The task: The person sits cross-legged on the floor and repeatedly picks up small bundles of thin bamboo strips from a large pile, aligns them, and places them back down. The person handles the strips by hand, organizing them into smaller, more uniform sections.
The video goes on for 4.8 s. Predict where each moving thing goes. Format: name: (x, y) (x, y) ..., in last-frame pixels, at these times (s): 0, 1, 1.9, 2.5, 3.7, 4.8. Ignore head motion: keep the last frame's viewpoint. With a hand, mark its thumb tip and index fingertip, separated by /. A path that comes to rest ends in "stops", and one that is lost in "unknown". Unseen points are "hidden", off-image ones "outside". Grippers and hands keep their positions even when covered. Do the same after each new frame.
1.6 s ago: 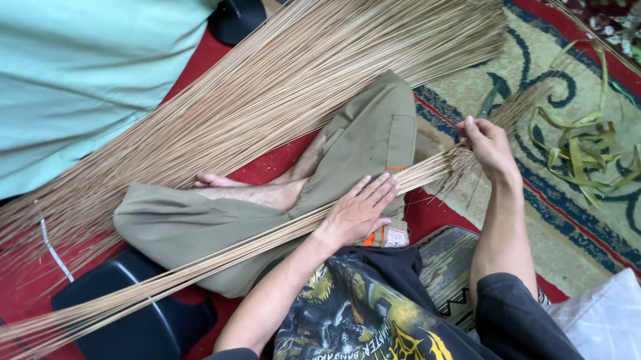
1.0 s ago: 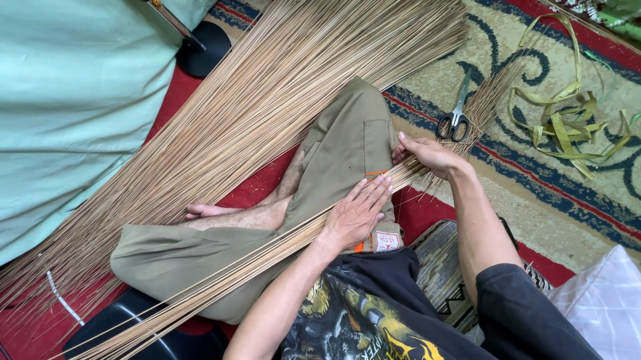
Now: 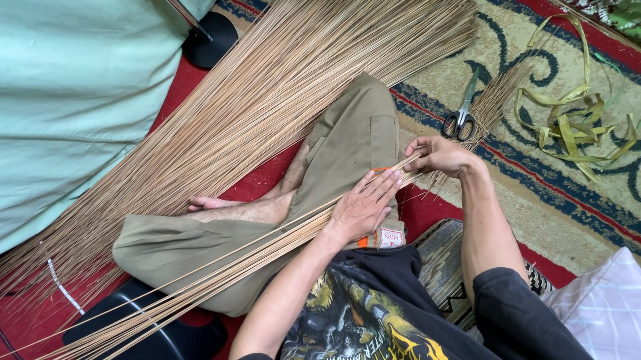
small bundle of bamboo strips: (250, 260) (252, 257) (254, 254) (254, 254) (258, 248) (226, 264)
right hand: (407, 172)/(407, 157) (415, 165)/(415, 148) (420, 166)/(418, 156) (413, 173)/(413, 156) (417, 171)/(417, 154) (401, 147)/(409, 136)

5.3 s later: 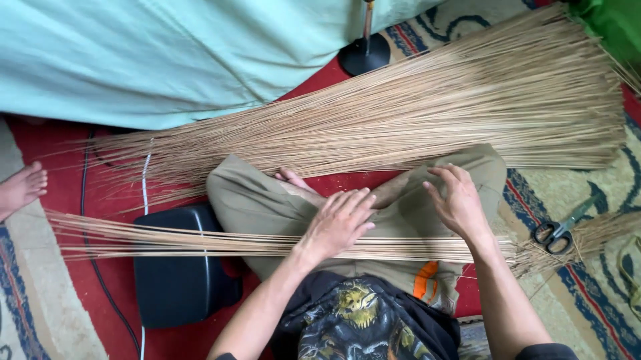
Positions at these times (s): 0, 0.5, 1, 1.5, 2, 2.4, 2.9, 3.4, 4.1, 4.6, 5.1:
small bundle of bamboo strips: (280, 246) (280, 246) (280, 246) (280, 246) (280, 246) (280, 246) (280, 246) (263, 324) (292, 298) (289, 298) (296, 281)
single bamboo strip: hidden hidden hidden hidden (368, 161) (358, 170) (350, 226) (363, 254) hidden hidden hidden
left hand: (374, 227)/(378, 198) (311, 183)/(307, 167) (312, 185)/(314, 175) (309, 183)/(313, 176) (311, 175)/(315, 171) (288, 189)/(292, 184) (297, 242)/(296, 230) (308, 259)/(307, 252) (323, 268)/(320, 258) (332, 280)/(317, 251) (319, 191)/(316, 180)
right hand: (427, 187)/(430, 171) (393, 172)/(390, 156) (396, 170)/(396, 168) (396, 168)/(398, 167) (398, 166)/(400, 162) (421, 162)/(421, 158) (386, 223)/(386, 219) (381, 257)/(381, 249) (384, 268)/(386, 257) (368, 275)/(378, 252) (397, 182)/(394, 171)

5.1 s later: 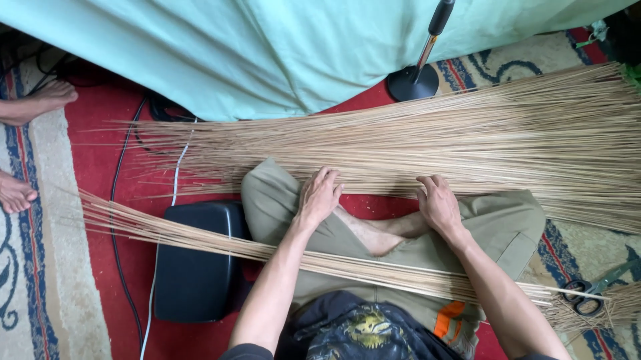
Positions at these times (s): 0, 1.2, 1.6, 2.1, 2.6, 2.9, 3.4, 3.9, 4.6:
small bundle of bamboo strips: (319, 263) (319, 263) (319, 263) (319, 263) (319, 263) (319, 263) (332, 242) stops
single bamboo strip: hidden hidden hidden (385, 167) (383, 190) (357, 218) (354, 240) hidden hidden
left hand: (342, 187)/(340, 176) (357, 168)/(355, 160) (353, 169)/(353, 167) (337, 163)/(336, 163) (297, 184)/(294, 182) (337, 219)/(338, 213) (326, 238)/(326, 235) (322, 242)/(324, 240) (332, 239)/(324, 238)
right hand: (419, 191)/(418, 179) (414, 176)/(415, 175) (422, 177)/(419, 173) (437, 176)/(435, 172) (436, 201)/(435, 196) (407, 229)/(406, 225) (396, 248)/(398, 245) (389, 254)/(388, 250) (383, 261)/(384, 249)

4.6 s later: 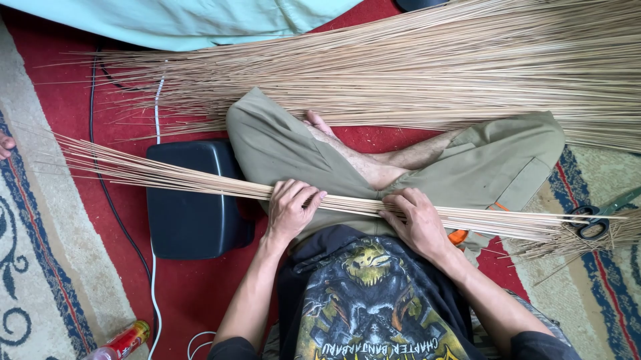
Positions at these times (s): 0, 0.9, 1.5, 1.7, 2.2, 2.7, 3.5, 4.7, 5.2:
small bundle of bamboo strips: (320, 201) (320, 186) (320, 186) (320, 186) (320, 186) (320, 186) (320, 186) (312, 180) (323, 186)
single bamboo strip: hidden hidden hidden hidden hidden (374, 84) (351, 149) hidden hidden
left hand: (326, 194)/(319, 193) (337, 146)/(330, 137) (335, 95)/(335, 87) (334, 99)/(336, 89) (340, 92)/(338, 88) (341, 87)/(342, 85) (319, 151)/(322, 141) (305, 180)/(304, 173) (398, 205)/(410, 178)
right hand: (381, 213)/(383, 201) (409, 158)/(413, 149) (440, 94)/(443, 90) (439, 99)/(442, 94) (439, 94)/(443, 92) (447, 91)/(450, 90) (425, 158)/(426, 156) (388, 196)/(391, 192) (624, 167)/(618, 170)

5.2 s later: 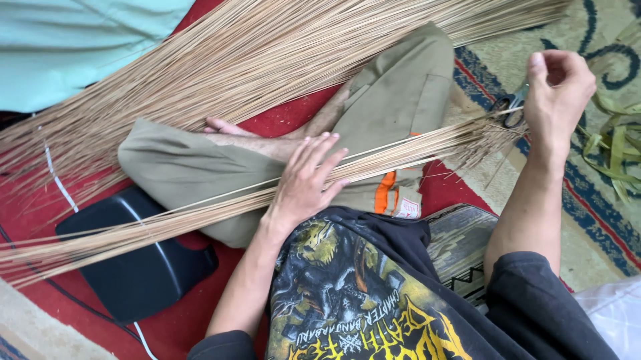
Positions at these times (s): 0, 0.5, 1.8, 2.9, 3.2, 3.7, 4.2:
small bundle of bamboo strips: (262, 199) (288, 197) (242, 215) stops
single bamboo strip: hidden hidden hidden hidden hidden (301, 76) (315, 120)
left hand: (348, 181)/(348, 150) (418, 192)/(433, 149) (335, 144)/(317, 102) (253, 123)/(249, 114) (242, 104)/(244, 105) (214, 115)/(216, 112) (229, 164)/(217, 148)
right hand: (538, 55)/(535, 59) (521, 82)/(490, 94) (387, 98)/(395, 86) (325, 84)/(328, 81) (324, 79)/(326, 75) (347, 63)/(351, 56) (352, 108)/(353, 101)

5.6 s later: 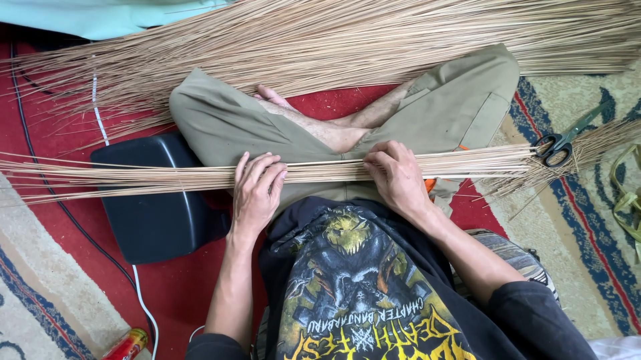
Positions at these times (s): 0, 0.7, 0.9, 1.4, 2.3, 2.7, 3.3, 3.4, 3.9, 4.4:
small bundle of bamboo strips: (288, 173) (285, 175) (287, 178) (286, 191) stops
single bamboo strip: hidden hidden hidden hidden hidden hidden (342, 74) (339, 75) (332, 121) (315, 168)
left hand: (286, 172)/(286, 166) (292, 171)/(288, 164) (292, 161)/(283, 152) (312, 101)/(308, 94) (313, 102)/(314, 97) (314, 93)/(313, 92) (296, 81)/(301, 77) (285, 84)/(287, 81) (277, 132)/(272, 125) (270, 178)/(273, 172)
right hand: (363, 165)/(367, 162) (360, 171)/(359, 163) (364, 159)/(364, 149) (391, 106)/(392, 95) (392, 80)/(394, 80) (394, 77)/(399, 76) (422, 69)/(424, 63) (432, 65)/(434, 60) (420, 113)/(425, 109) (400, 163)/(400, 157)

